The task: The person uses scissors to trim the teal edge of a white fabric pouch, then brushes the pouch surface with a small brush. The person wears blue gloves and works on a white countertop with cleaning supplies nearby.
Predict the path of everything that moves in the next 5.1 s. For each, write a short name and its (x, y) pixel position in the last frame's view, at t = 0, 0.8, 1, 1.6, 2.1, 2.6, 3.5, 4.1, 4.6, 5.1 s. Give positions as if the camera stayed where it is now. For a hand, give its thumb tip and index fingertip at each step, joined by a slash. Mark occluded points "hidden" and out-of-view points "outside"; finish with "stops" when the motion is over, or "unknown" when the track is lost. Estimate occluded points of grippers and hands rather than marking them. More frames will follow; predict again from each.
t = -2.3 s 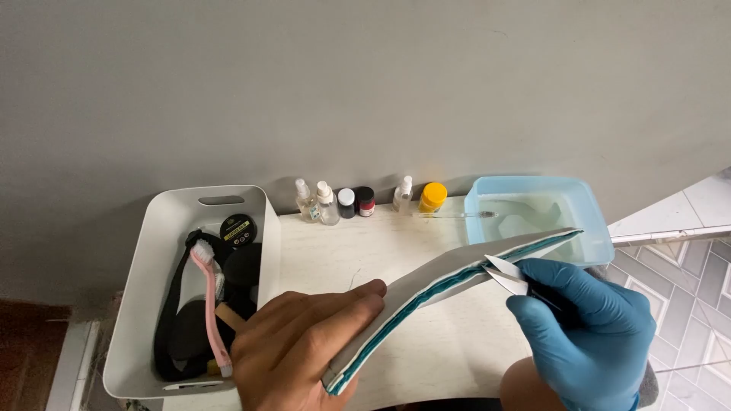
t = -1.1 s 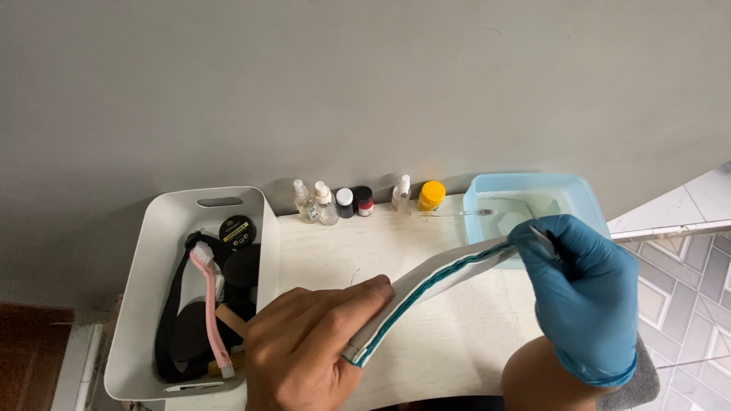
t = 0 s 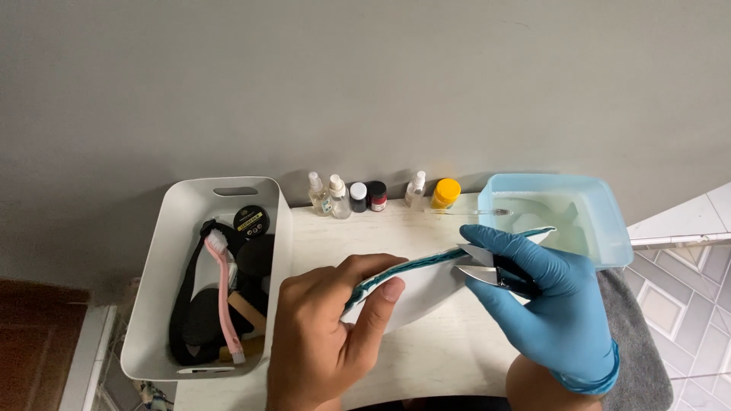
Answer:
white fabric pouch with teal edge: (428, 280) (448, 273) (449, 259) (444, 262) (445, 267) (446, 268) (448, 265) (448, 263) (438, 250) (436, 250)
black-handled thread snip scissors: (498, 272) (511, 278) (501, 284) (490, 282) (492, 280) (488, 282) (480, 299) (480, 320) (475, 326) (472, 328)
left hand: (396, 282)/(399, 267) (399, 293)/(406, 265) (388, 287)/(405, 264) (399, 288)/(407, 264) (396, 287)/(407, 264) (388, 284)/(407, 262) (413, 282)/(418, 252) (384, 283)/(425, 249) (391, 271)/(420, 249) (388, 269)/(419, 248)
right hand: (467, 279)/(467, 233) (506, 300)/(508, 256) (493, 304)/(490, 261) (482, 299)/(477, 265) (482, 298)/(484, 258) (480, 294)/(479, 262) (466, 313)/(474, 271) (463, 331)/(473, 290) (457, 341)/(465, 303) (455, 339)/(458, 309)

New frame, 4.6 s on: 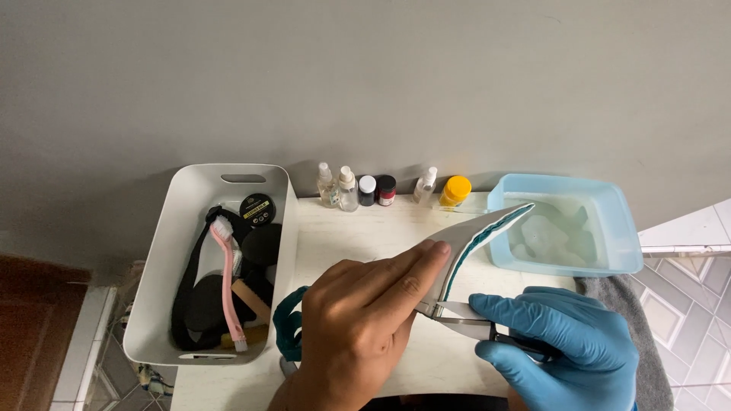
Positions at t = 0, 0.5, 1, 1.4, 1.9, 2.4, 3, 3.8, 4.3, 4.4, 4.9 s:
white fabric pouch with teal edge: (457, 248) (454, 248) (459, 251) (457, 250) (447, 243) (454, 246) (449, 244) (450, 272) (459, 272) (454, 275) (461, 296)
black-handled thread snip scissors: (489, 328) (486, 329) (489, 327) (484, 327) (501, 324) (486, 328) (483, 328) (724, 217) (669, 262) (637, 260) (563, 281)
left hand: (406, 268)/(438, 247) (403, 265)/(437, 245) (392, 274)/(435, 248) (388, 275)/(433, 248) (432, 266)/(446, 256) (425, 262)/(441, 256) (433, 264)/(443, 257) (352, 283)/(352, 274) (328, 235)/(287, 211) (315, 248)/(297, 248) (462, 289)/(453, 279)
right hand: (470, 341)/(479, 303) (468, 339)/(472, 309) (469, 346)/(478, 303) (466, 340)/(471, 306) (488, 331)/(489, 296) (473, 338)/(469, 305) (470, 336)/(467, 309) (698, 234)/(677, 194) (617, 258)/(635, 255) (583, 260)/(587, 244) (522, 272)/(512, 263)

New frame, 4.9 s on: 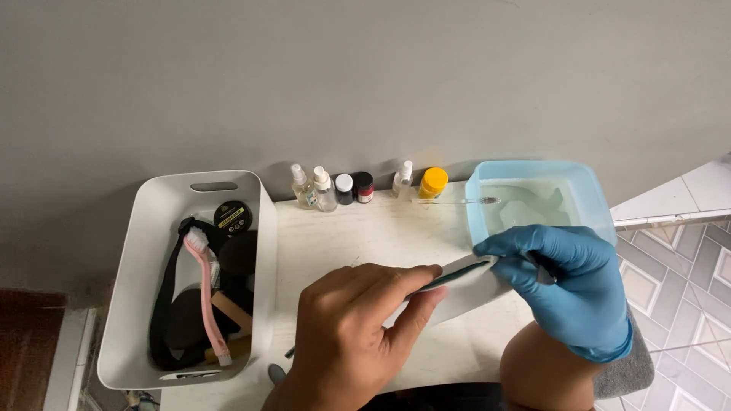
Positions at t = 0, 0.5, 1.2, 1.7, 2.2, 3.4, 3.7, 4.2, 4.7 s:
white fabric pouch with teal edge: (440, 291) (443, 267) (441, 311) (439, 317) (441, 321) (441, 329) (442, 332) (442, 332) (435, 328)
black-handled thread snip scissors: (539, 267) (543, 267) (524, 263) (508, 290) (497, 298) (494, 311) (495, 312) (495, 315) (512, 306)
left hand: (438, 286)/(429, 277) (427, 279)/(427, 276) (427, 283)/(421, 297) (435, 291)/(431, 308) (438, 302)/(432, 319) (437, 313)/(433, 328) (438, 313)/(434, 331) (437, 315)/(427, 334) (432, 315)/(444, 318)
right hand: (499, 262)/(489, 253) (530, 286)/(538, 234) (511, 281)/(510, 226) (498, 308)/(494, 265) (495, 320)/(488, 283) (488, 333)/(484, 289) (488, 332)/(482, 291) (489, 335)/(481, 298) (508, 330)/(494, 282)

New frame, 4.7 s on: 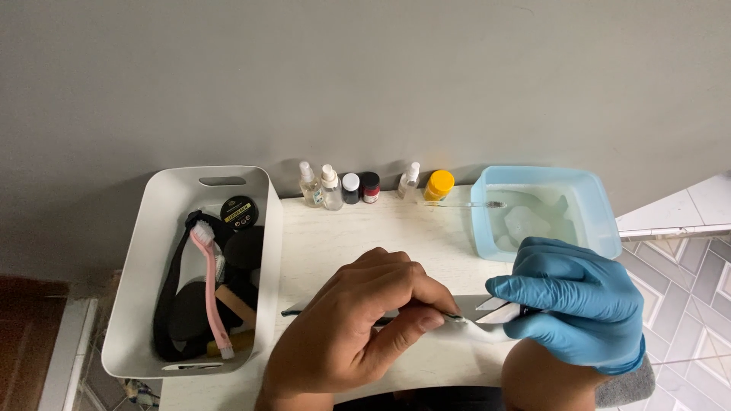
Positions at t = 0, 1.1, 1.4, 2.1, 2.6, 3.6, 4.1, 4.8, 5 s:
white fabric pouch with teal edge: (440, 325) (448, 277) (445, 272) (446, 281) (449, 284) (427, 245) (477, 252) (405, 292) (404, 292)
black-handled thread snip scissors: (516, 308) (534, 320) (528, 318) (525, 325) (516, 328) (630, 185) (659, 244) (514, 291) (516, 290)
left hand: (437, 312)/(449, 316) (448, 305)/(455, 310) (441, 312)/(455, 317) (443, 319)/(455, 324) (442, 307)/(453, 316) (293, 246)/(269, 234) (343, 208)/(338, 194) (459, 292)/(451, 268) (445, 278)/(439, 269)
right hand: (511, 332)/(499, 283) (520, 332)/(512, 289) (514, 328)/(501, 296) (508, 334)/(503, 306) (511, 342)/(506, 311) (605, 198)/(582, 177) (591, 248)/(614, 242) (459, 300)/(475, 292) (468, 293)/(470, 278)

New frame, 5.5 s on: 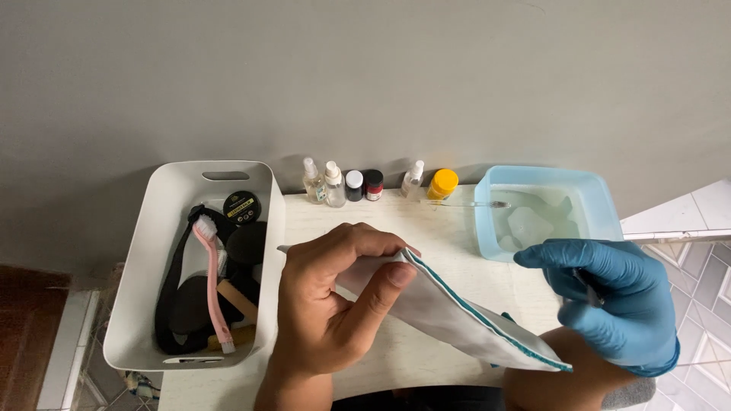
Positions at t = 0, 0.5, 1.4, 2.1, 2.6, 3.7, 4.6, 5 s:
white fabric pouch with teal edge: (428, 303) (442, 330) (447, 333) (445, 337) (444, 338) (440, 339) (442, 339) (435, 317)
black-handled thread snip scissors: (591, 288) (500, 288) (489, 291) (489, 294) (509, 291) (495, 291) (492, 289) (550, 251)
left hand: (404, 266)/(406, 259) (438, 271)/(437, 271) (447, 275)/(453, 283) (448, 286)/(457, 287) (450, 289)/(455, 289) (452, 294)/(454, 298) (450, 293)/(454, 296) (397, 230)/(408, 237)
right hand: (565, 305)/(532, 257) (501, 311)/(466, 263) (484, 310)/(459, 283) (488, 318)/(458, 278) (504, 313)/(475, 274) (490, 315)/(463, 275) (481, 311)/(464, 275) (557, 269)/(524, 223)

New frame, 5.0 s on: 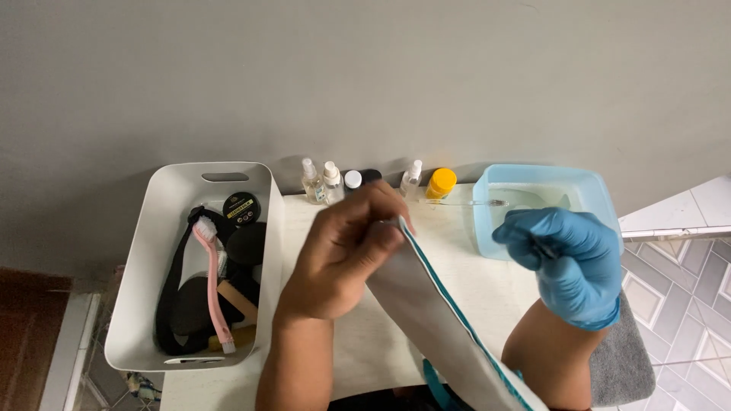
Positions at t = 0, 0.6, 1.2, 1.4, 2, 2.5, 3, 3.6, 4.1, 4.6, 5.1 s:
white fabric pouch with teal edge: (432, 314) (426, 251) (441, 260) (452, 264) (438, 283) (390, 292) (370, 299) (361, 302) stops
black-handled thread snip scissors: (546, 249) (598, 237) (628, 268) (635, 274) (569, 272) (531, 268) (528, 303) (501, 298) (507, 296) (499, 297) (509, 292)
left hand: (394, 228)/(405, 235) (291, 161)/(308, 161) (328, 172)/(313, 140) (359, 185)/(344, 150) (448, 277)/(438, 254) (444, 278)/(440, 280) (433, 277)/(428, 284) (437, 288)/(424, 290) (433, 283)/(425, 291) stops
right hand: (553, 266)/(521, 221) (594, 272)/(555, 236) (561, 277)/(561, 242) (564, 277)/(572, 249) (530, 290)/(529, 259) (504, 290)/(493, 237) (491, 317)/(523, 269) (472, 311)/(494, 265) (485, 301)/(496, 267) (478, 300)/(483, 266) (497, 288)/(504, 258)

